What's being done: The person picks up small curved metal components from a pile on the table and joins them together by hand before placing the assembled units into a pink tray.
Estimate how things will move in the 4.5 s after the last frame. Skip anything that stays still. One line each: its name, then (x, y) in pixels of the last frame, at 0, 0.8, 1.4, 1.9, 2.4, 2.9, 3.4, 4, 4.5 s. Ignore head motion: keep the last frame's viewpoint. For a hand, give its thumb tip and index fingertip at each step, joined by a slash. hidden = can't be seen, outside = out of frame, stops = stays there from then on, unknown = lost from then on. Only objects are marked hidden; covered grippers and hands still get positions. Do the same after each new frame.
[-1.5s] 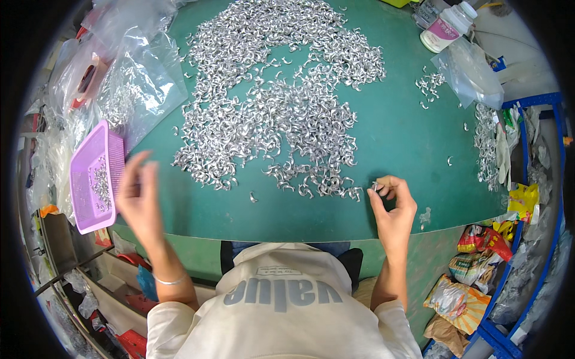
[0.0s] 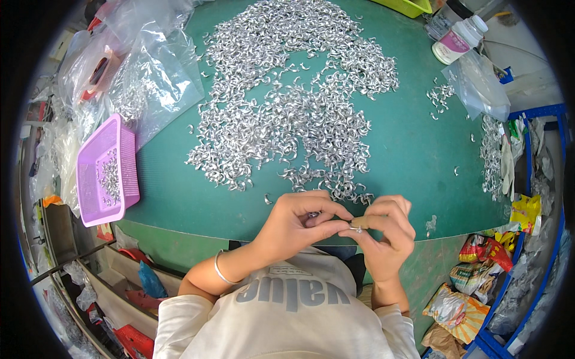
handful of curved metal pieces: (312, 215) (312, 214) (313, 212) (313, 213) (313, 213) (313, 213) (323, 203) (322, 213) (322, 221)
small curved metal piece: (356, 230) (355, 224) (353, 221) (353, 226) (337, 220) hidden hidden hidden hidden
small curved metal piece: hidden hidden hidden hidden hidden (376, 196) (383, 192) (361, 214) (365, 225)
left hand: (341, 228)/(348, 220) (341, 232)/(347, 226) (338, 229)/(342, 220) (335, 233)/(344, 222) (327, 215)/(331, 221) (317, 199)/(331, 206) (345, 204)/(349, 197) (351, 220)/(354, 207) (353, 226)/(356, 221)
right hand: (345, 229)/(358, 222) (356, 225)/(355, 212) (347, 228)/(353, 208) (346, 230)/(354, 217) (358, 222)/(358, 214) (378, 199)/(382, 195) (389, 192)/(390, 186) (360, 218)/(362, 208) (373, 218)/(365, 214)

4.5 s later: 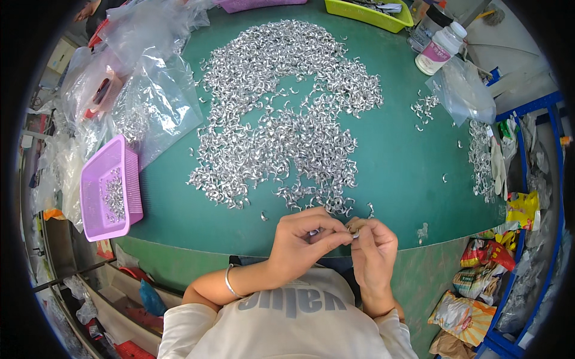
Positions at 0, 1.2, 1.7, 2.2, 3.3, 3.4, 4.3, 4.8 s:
handful of curved metal pieces: (314, 233) hidden (323, 230) (330, 225) (334, 229) (336, 230) (329, 221) (320, 227)
small curved metal piece: hidden hidden (368, 218) (356, 228) (355, 236) (355, 238) (352, 224) (352, 225)
left hand: (342, 236)/(345, 232) (345, 252)/(348, 244) (319, 220)/(321, 223) (350, 226)/(352, 226) (347, 234)/(352, 229) (349, 237)/(355, 229) (351, 235)/(354, 217) (347, 232)/(348, 224)
right hand: (361, 229)/(353, 225) (357, 235)/(353, 231) (365, 229)/(375, 220) (359, 235)/(361, 229) (358, 238)/(366, 232) (360, 238)/(366, 231) (358, 218)/(361, 212) (354, 229)/(356, 217)

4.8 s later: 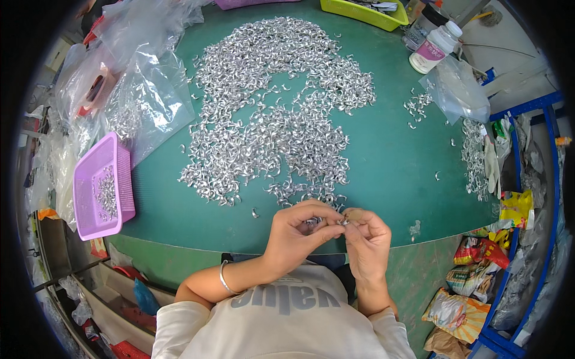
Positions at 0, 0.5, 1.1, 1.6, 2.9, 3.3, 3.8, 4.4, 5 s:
handful of curved metal pieces: (312, 223) (313, 228) (94, 206) hidden (291, 231) (293, 233) (290, 240) (296, 226) hidden
small curved metal piece: hidden hidden hidden hidden hidden hidden hidden (322, 223) (366, 172)
left hand: (339, 229)/(339, 221) (339, 234)/(341, 227) (102, 185)/(100, 182) (278, 212)/(290, 206) (319, 235)/(321, 224) (320, 237)/(322, 235) (295, 231)/(299, 239) (317, 227)/(323, 223) (315, 215)/(325, 220)
right hand: (346, 226)/(348, 214) (344, 233)/(350, 223) (339, 223)/(337, 214) (320, 205)/(323, 181) (330, 232)/(333, 222) (327, 242)/(332, 229) (327, 206)/(329, 198) (325, 232)/(328, 223) (372, 180)/(373, 177)

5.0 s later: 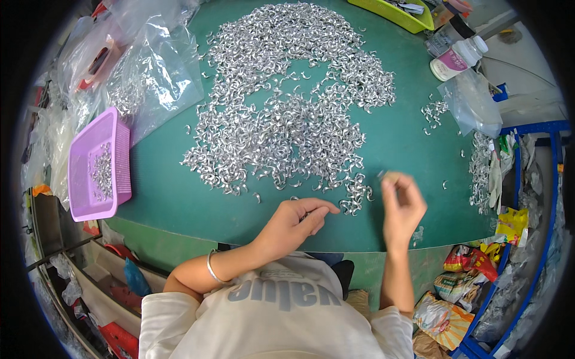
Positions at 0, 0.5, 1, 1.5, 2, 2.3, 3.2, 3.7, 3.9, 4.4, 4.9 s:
small curved metal piece: (381, 174) (417, 120) stops
small curved metal piece: hidden hidden hidden hidden (388, 188) (388, 196) (362, 225) (362, 230) (361, 232) hidden hidden
small curved metal piece: hidden hidden hidden hidden hidden hidden hidden hidden hidden (375, 203) (366, 226)
left hand: (326, 213)/(335, 218) (342, 227)/(356, 214) (329, 208)/(333, 199) (305, 203)/(312, 197) (311, 211)/(313, 206) (314, 211)/(317, 205) (349, 229)/(354, 221) (350, 235)/(355, 229) (353, 235)/(354, 233) (336, 205)/(342, 225) (361, 232)/(366, 220)
right hand: (385, 183)/(386, 180) (375, 171)/(378, 161) (378, 175)/(379, 167) (358, 193)/(363, 178) (391, 186)/(392, 183) (391, 196)/(393, 192) (359, 229)/(366, 217) (358, 234)/(366, 224) (354, 236)/(363, 227) (377, 207)/(383, 202) (364, 229)/(376, 219)

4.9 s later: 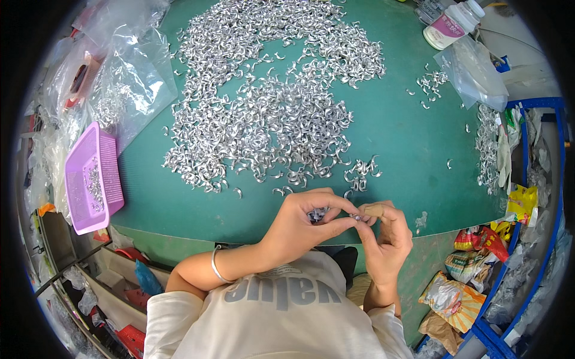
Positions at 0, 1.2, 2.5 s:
left hand: (350, 224)/(356, 210) (345, 212)/(349, 222) (341, 204)/(350, 212)
right hand: (355, 220)/(368, 209) (388, 186)/(395, 176) (348, 218)/(349, 208)

